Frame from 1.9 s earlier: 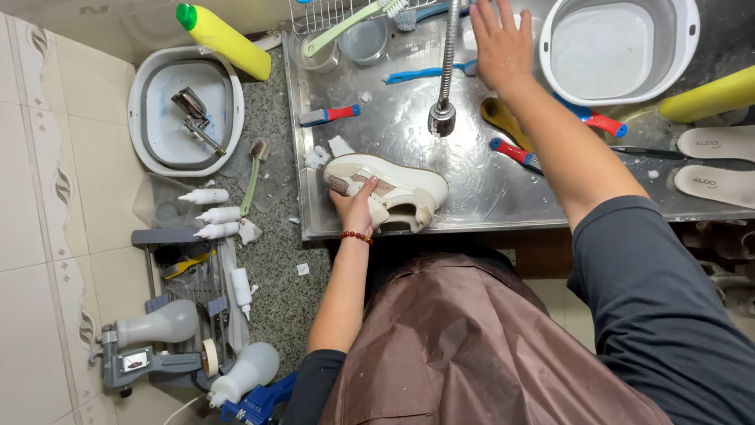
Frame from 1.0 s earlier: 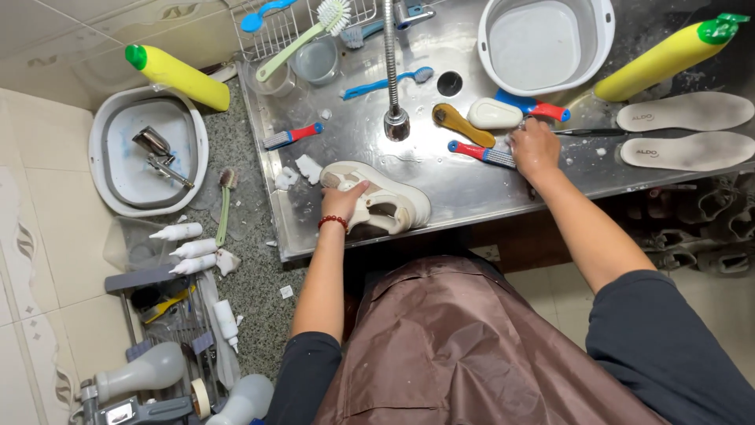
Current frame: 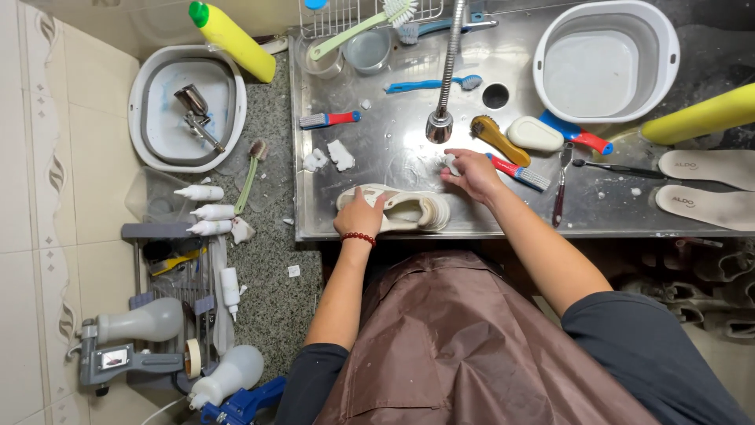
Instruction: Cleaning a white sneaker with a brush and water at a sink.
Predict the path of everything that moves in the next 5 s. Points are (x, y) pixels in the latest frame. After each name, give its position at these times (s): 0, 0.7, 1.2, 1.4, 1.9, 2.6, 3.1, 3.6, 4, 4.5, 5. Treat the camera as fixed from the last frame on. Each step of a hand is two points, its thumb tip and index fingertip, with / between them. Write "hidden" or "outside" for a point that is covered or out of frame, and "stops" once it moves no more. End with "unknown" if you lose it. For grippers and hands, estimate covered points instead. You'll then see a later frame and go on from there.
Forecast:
white sneaker: (394, 209) (407, 208) (414, 189) (417, 185) (415, 175) (411, 177) (410, 174) (406, 175) (416, 177) (416, 182) (410, 178)
small white sponge piece: (451, 164) (528, 110) (591, 65) (586, 73) (434, 189) (417, 192) (412, 186) (404, 186) (403, 191) (429, 187) (413, 188)
left hand: (383, 198)/(356, 186) (455, 211)/(440, 174) (415, 201)/(391, 167) (395, 192)/(390, 162) (391, 186)/(388, 162) (396, 197)/(384, 167) (399, 198)/(382, 167) (387, 195)/(379, 168) (395, 197)/(374, 164) (394, 199)/(367, 169) (388, 194)/(372, 165)
right hand: (456, 159)/(443, 151) (592, 90)/(590, 85) (596, 72)/(596, 65) (582, 80)/(590, 73) (435, 200)/(441, 194) (422, 201)/(422, 193) (413, 191)/(414, 184) (411, 195)/(413, 187) (410, 204)/(410, 195) (432, 199)/(437, 190) (416, 208)/(418, 198)

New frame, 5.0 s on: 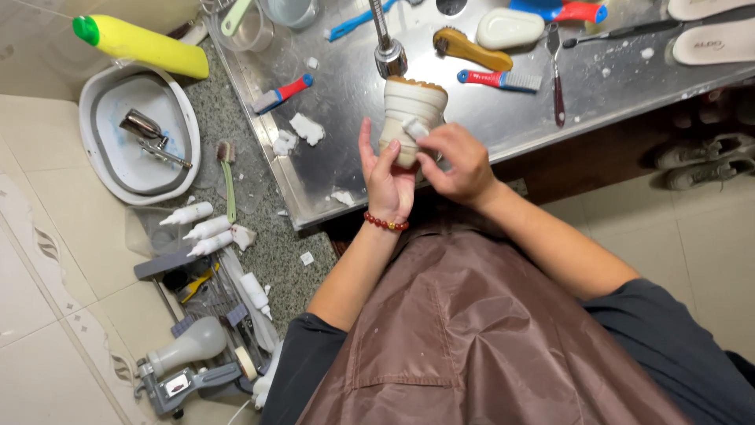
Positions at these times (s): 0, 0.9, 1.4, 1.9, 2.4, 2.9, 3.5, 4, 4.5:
white sneaker: (412, 118) (418, 115) (412, 119) (410, 119) (426, 137) (421, 141) (419, 142) (414, 137) (413, 141)
small white sponge piece: (416, 130) (405, 133) (438, 128) (416, 127) (449, 144) (448, 153) (446, 163) (425, 166) (419, 123)
left hand: (393, 145)/(366, 119) (404, 146)/(378, 117) (397, 142)/(373, 118) (402, 144)/(378, 118) (456, 171)/(419, 127) (458, 184)/(425, 136) (449, 177)/(405, 129) (409, 153)/(376, 116) (434, 158)/(403, 113)
right hand: (427, 150)/(426, 139) (420, 140)/(418, 131) (443, 138)/(443, 133) (426, 139)/(426, 132) (462, 157)/(458, 150) (451, 157)/(452, 154) (450, 166)/(453, 164) (431, 171)/(428, 166) (428, 128)/(430, 124)

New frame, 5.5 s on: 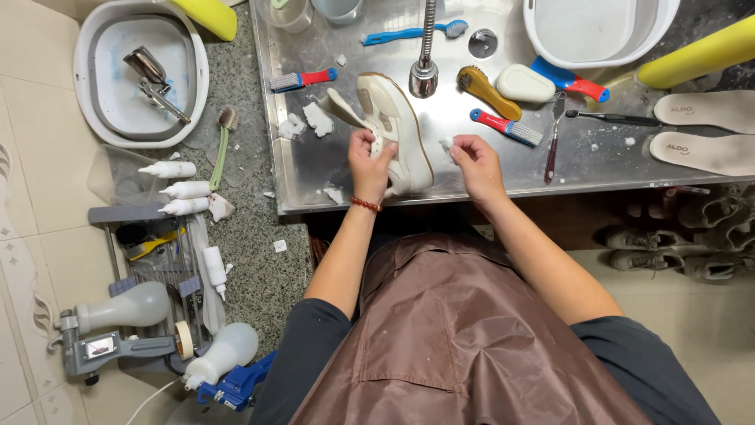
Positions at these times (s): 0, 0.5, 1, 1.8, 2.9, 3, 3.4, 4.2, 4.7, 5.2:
white sneaker: (393, 132) (426, 150) (424, 161) (412, 170) (422, 160) (424, 160) (430, 156) (459, 145) (423, 158) (407, 165)
small white sponge piece: (448, 146) (446, 93) (449, 102) (435, 127) (473, 109) (527, 82) (593, 36) (610, 11) (596, 18) (393, 129)
left hand: (394, 145)/(376, 137) (399, 185)/(404, 163) (393, 155)/(384, 132) (412, 120)/(419, 113) (404, 102)/(417, 105) (403, 101)/(416, 103) (396, 127)/(397, 116) (434, 124)/(431, 116) (392, 129)/(403, 128) (381, 122)/(395, 122)
right hand: (452, 149)/(451, 147) (452, 90)/(449, 90) (458, 98)/(454, 97) (443, 137)/(445, 129) (480, 117)/(480, 113) (530, 79)/(535, 79) (600, 41)/(599, 37) (615, 11)/outside (591, 21)/(599, 6) (405, 140)/(404, 125)

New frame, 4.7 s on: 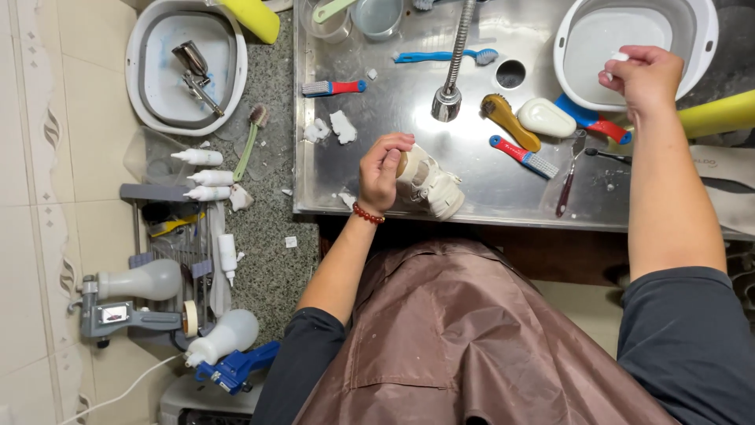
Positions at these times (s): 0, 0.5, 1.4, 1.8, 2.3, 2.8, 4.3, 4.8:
white sneaker: (425, 181) (409, 186) (408, 178) (421, 181) (422, 186) (412, 184) stops
small white sponge piece: (617, 60) (398, 150) (394, 155) (423, 138) (424, 153) (418, 164) (410, 164) (408, 161)
left hand: (397, 150)/(408, 149) (388, 141)/(402, 142) (392, 135)/(404, 137) (392, 143)/(403, 146) (390, 146)/(403, 145) (394, 151)/(406, 149) stops
right hand: (611, 62)/(621, 48) (408, 161)/(408, 148) (411, 167)/(404, 156) (435, 142)/(431, 137) (429, 162)/(431, 150) (417, 170)/(418, 158) (417, 172)/(414, 160) (417, 172)/(412, 162)

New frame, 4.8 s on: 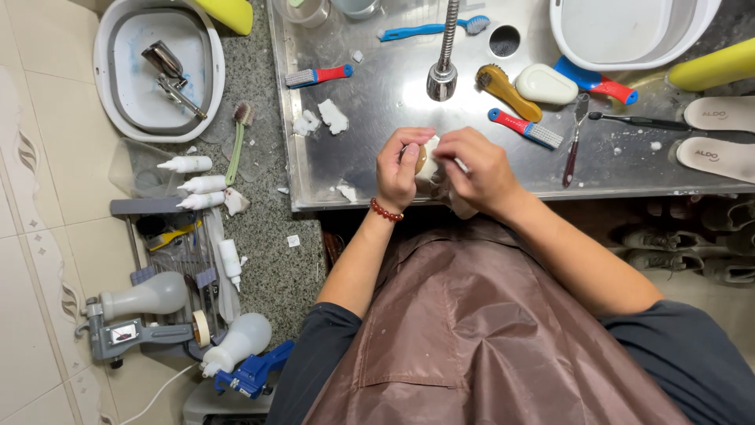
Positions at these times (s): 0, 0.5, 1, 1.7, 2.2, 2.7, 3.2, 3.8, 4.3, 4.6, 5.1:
white sneaker: (436, 172) (438, 173) (435, 170) (433, 167) (435, 162) (450, 153) (449, 153) (449, 155) (439, 172) (435, 173) (432, 172)
left hand: (413, 144)/(425, 141) (417, 145)/(429, 142) (417, 143)/(425, 139) (411, 145)/(421, 142) (412, 136)/(421, 132) (409, 131)/(413, 127) (410, 131)/(413, 125) (408, 139)/(410, 130) (413, 154)/(420, 145) stops

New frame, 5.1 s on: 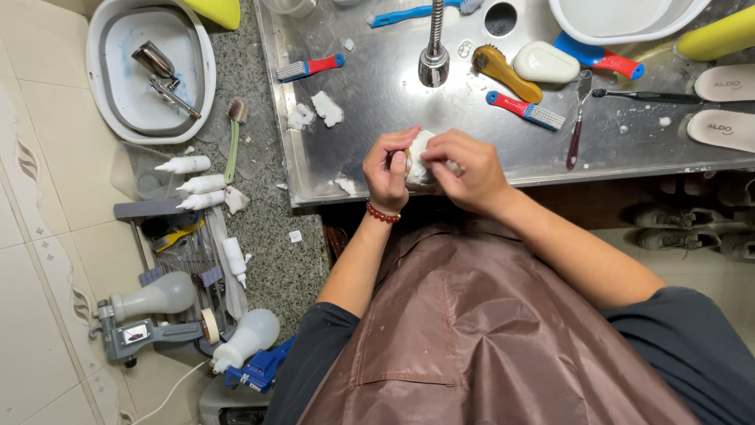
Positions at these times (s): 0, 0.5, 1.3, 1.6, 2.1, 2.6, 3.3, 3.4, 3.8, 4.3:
small white sponge piece: (422, 157) (418, 160) (425, 158) (425, 149) (425, 152) (438, 142) (434, 136) (428, 151) (434, 147) (428, 167)
left hand: (399, 151)/(410, 142) (398, 148)/(409, 138) (404, 146)/(414, 140) (409, 151)/(416, 142) (411, 151)/(417, 142) (404, 152)/(410, 143) (417, 146)/(426, 139) (416, 146)/(425, 141) (416, 146)/(425, 142) (411, 141)/(418, 135)
right hand: (435, 163)/(429, 156) (430, 166)/(424, 158) (434, 166)/(431, 159) (435, 157)/(431, 149) (437, 159)/(432, 151) (446, 145)/(443, 139) (447, 147)/(441, 139) (441, 160)/(437, 154) (448, 158)/(443, 148) (443, 177)/(434, 168)

